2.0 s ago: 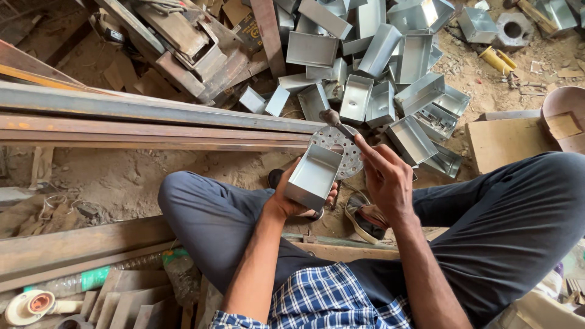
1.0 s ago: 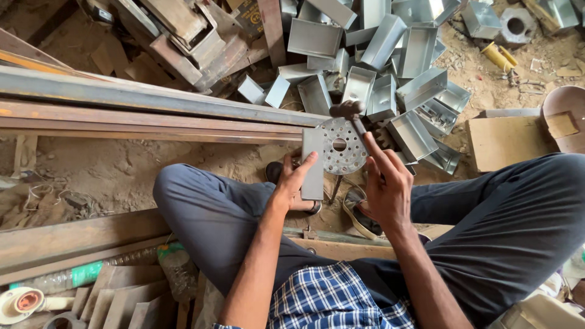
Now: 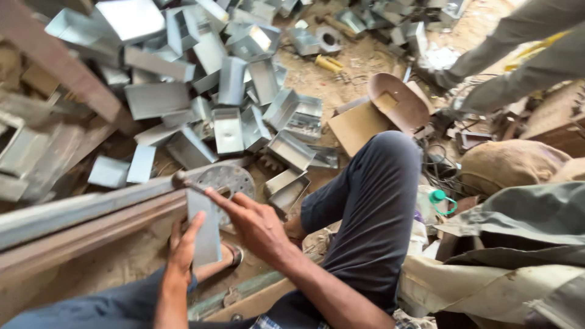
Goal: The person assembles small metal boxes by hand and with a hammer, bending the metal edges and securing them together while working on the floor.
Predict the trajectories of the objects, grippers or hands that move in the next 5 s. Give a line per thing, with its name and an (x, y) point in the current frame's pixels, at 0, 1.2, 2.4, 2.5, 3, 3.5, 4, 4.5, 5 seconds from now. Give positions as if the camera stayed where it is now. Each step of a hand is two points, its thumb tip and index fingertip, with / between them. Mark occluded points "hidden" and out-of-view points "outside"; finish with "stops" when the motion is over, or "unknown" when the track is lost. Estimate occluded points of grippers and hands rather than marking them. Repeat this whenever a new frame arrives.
small ball-peen hammer: (196, 186) (199, 188) (228, 201) (228, 200) (227, 199) (231, 200) (225, 206) (218, 202) (230, 217)
left hand: (200, 216)/(195, 214) (210, 222)/(203, 214) (200, 220)/(200, 213) (199, 220)/(199, 213) (200, 219)/(197, 211) (204, 217)/(209, 215) (197, 221)/(196, 216) (195, 220)/(188, 210) (204, 230)/(207, 218)
right hand: (233, 216)/(212, 187) (230, 213)/(208, 191) (251, 218)/(234, 200) (252, 223)/(234, 200) (252, 233)/(235, 198) (252, 216)/(239, 200) (244, 223)/(233, 205) (241, 235)/(229, 199) (237, 233)/(230, 211)

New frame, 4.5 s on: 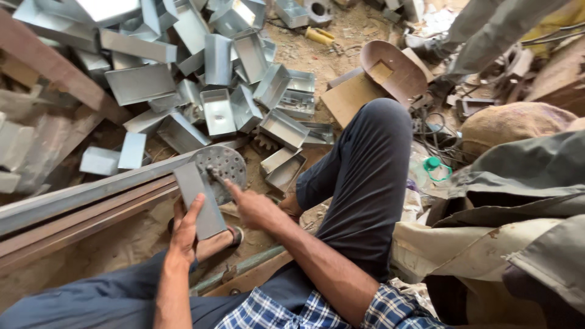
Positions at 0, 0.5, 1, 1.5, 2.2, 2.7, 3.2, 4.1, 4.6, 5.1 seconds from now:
small sheet-metal box: (200, 200) (211, 207) (201, 209) (194, 212) (198, 212) (207, 214) (208, 212) (217, 200) (223, 199) (223, 176)
small ball-peen hammer: (220, 180) (233, 194) (231, 190) (214, 176) (226, 193) (226, 172) (219, 167) (246, 181) (250, 180) (260, 166)
left hand: (198, 198)/(191, 190) (207, 208)/(210, 197) (206, 212)/(205, 198) (216, 228)/(172, 205) (213, 219)/(166, 205) (207, 211)/(205, 203) (205, 211)/(200, 207) (216, 191)/(203, 185) (215, 189)/(214, 202) (234, 172)/(218, 184)
right hand: (245, 211)/(231, 176) (242, 210)/(233, 188) (251, 200)/(234, 185) (244, 197)/(224, 179) (247, 206)/(231, 189) (250, 193)/(236, 174) (246, 198)/(227, 179) (267, 197)/(253, 177) (269, 193)/(254, 173) (273, 181)/(260, 163)

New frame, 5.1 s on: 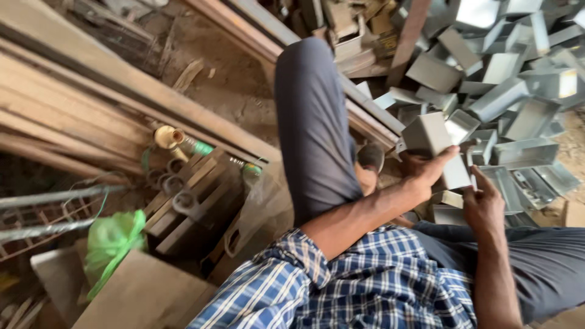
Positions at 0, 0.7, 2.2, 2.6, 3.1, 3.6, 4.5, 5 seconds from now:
small sheet-metal box: (436, 149) (443, 165) hidden (462, 171) (455, 161) (432, 147) (442, 155) (429, 153)
small ball-peen hammer: (471, 169) (484, 155) (475, 148) (481, 149) (477, 138) (465, 127) (481, 144) (471, 150)
translucent white plastic bag: (261, 206) (261, 206) (272, 157) (280, 164) (327, 190) (293, 188) (302, 178) (307, 172)
left hand: (453, 152)/(420, 152) (459, 168)/(420, 154) (293, 185)/(267, 163) (306, 193)/(280, 167) (327, 243)/(330, 219) (310, 233)/(311, 213) (319, 153)/(314, 160) (444, 140)/(427, 146)
right hand: (466, 187)/(472, 168) (459, 183)/(466, 173) (459, 165)/(464, 161) (465, 157)/(471, 149) (461, 159)/(468, 153) (443, 158)/(447, 149) (458, 166)/(466, 159) (440, 169)/(447, 168)

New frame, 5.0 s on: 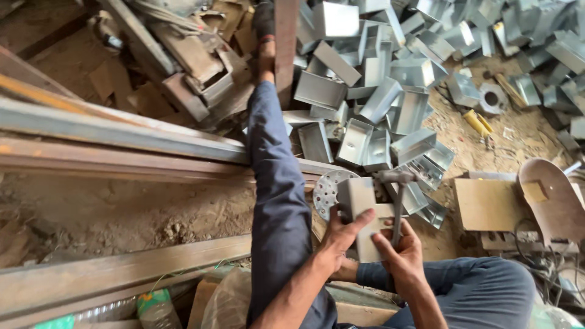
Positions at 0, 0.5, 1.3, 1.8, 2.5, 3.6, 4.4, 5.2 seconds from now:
small sheet-metal box: (359, 218) (344, 221) (348, 206) (372, 216) (371, 219) (358, 206) stops
small ball-peen hammer: (399, 201) (390, 191) (386, 207) (383, 218) (381, 215) (411, 190) (397, 175) (374, 184)
left hand: (372, 213)/(353, 202) (355, 218)/(316, 215) (367, 221)/(332, 195) (377, 233)/(352, 194) (373, 231)/(351, 196) (366, 229)/(339, 187) stops
right hand: (377, 235)/(381, 226) (403, 217)/(401, 206) (392, 228)/(394, 213) (384, 229)/(384, 214) (382, 229)/(381, 213) (419, 223)/(419, 194) (409, 221)/(404, 187) (390, 220)/(382, 186)

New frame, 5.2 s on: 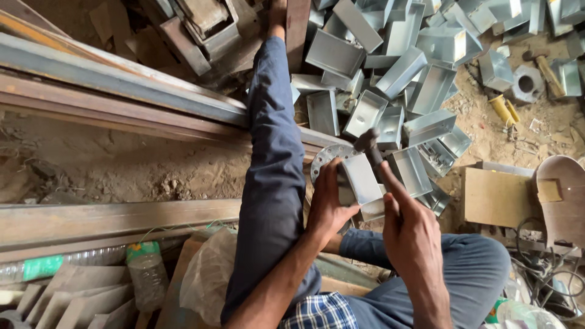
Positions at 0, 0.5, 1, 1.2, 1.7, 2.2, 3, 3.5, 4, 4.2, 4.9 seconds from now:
small sheet-metal box: (358, 182) (358, 182) (356, 185) (355, 187) (354, 186) (353, 184) (357, 183) (365, 183) (367, 181) (366, 182) (343, 202)
small ball-peen hammer: (376, 160) (386, 155) (387, 169) (424, 182) (404, 196) (446, 221) (428, 209) (404, 198) (433, 201) (417, 197) (403, 201)
left hand: (360, 208)/(338, 159) (360, 206)/(338, 158) (363, 208)/(340, 159) (363, 209)/(340, 161) (361, 210)/(336, 162) (361, 210)/(335, 161) (364, 207)/(338, 161) (371, 208)/(345, 159) (371, 208)/(348, 159) (371, 208)/(348, 159) (351, 192)/(328, 176)
right hand: (387, 201)/(385, 163) (393, 202)/(395, 166) (393, 210)/(397, 174) (419, 215)/(431, 188) (401, 217)/(410, 195) (445, 255)/(471, 229) (431, 249)/(438, 216) (412, 241)/(413, 207) (435, 240)/(444, 215) (418, 240)/(426, 214) (403, 234)/(417, 206)

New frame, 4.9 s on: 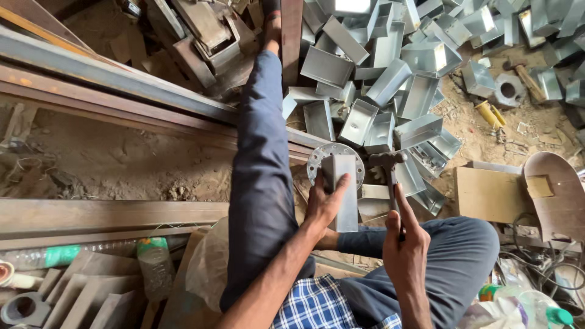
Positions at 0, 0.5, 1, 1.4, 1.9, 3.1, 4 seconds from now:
small sheet-metal box: (341, 192) (339, 196) (338, 194) (340, 193) (336, 195) (353, 190) (345, 187)
small ball-peen hammer: (391, 180) (374, 151) (366, 143) (371, 144) (356, 162) (379, 185) (402, 188)
left hand: (347, 180)/(327, 171) (343, 181)/(305, 190) (344, 177)/(304, 187) (346, 175)/(307, 182) (342, 184)/(310, 189) (371, 206)/(337, 168) (331, 178)/(342, 184)
right hand: (393, 209)/(404, 184) (383, 187)/(383, 157) (370, 181)/(369, 154) (374, 183)/(377, 156) (367, 192)/(366, 160) (381, 205)/(386, 185) (400, 198)/(395, 196)

